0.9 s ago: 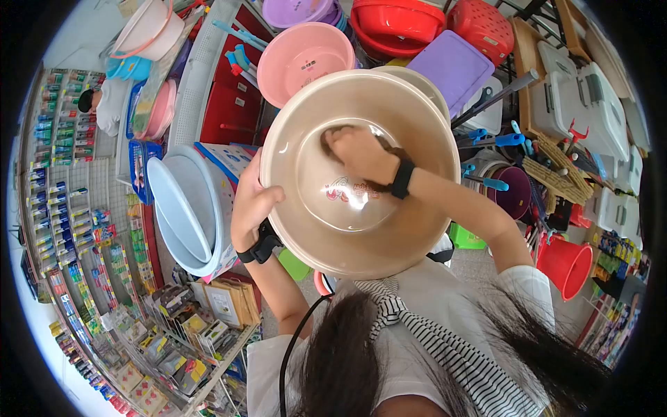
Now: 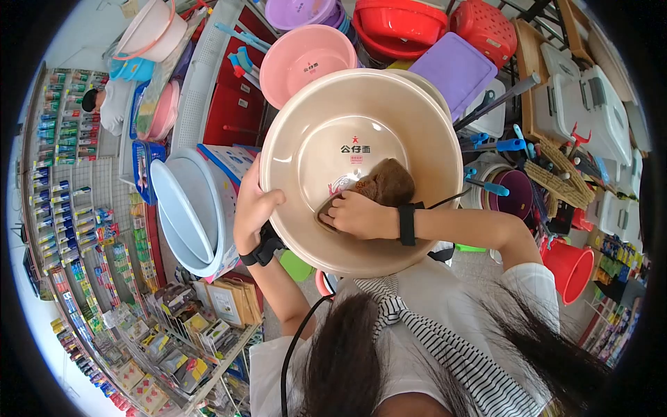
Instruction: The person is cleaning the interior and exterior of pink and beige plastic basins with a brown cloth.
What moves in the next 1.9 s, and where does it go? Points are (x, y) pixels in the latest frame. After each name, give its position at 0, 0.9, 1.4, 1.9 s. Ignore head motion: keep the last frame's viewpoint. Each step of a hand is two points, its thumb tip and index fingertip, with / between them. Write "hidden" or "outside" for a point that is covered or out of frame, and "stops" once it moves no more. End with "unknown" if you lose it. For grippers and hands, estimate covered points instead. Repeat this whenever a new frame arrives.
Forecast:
brown cloth: (377, 190) (352, 158) (345, 166) (390, 159)
right hand: (345, 223)/(322, 213) (323, 164)/(309, 153) (316, 168)/(304, 156) (371, 148)/(369, 139)

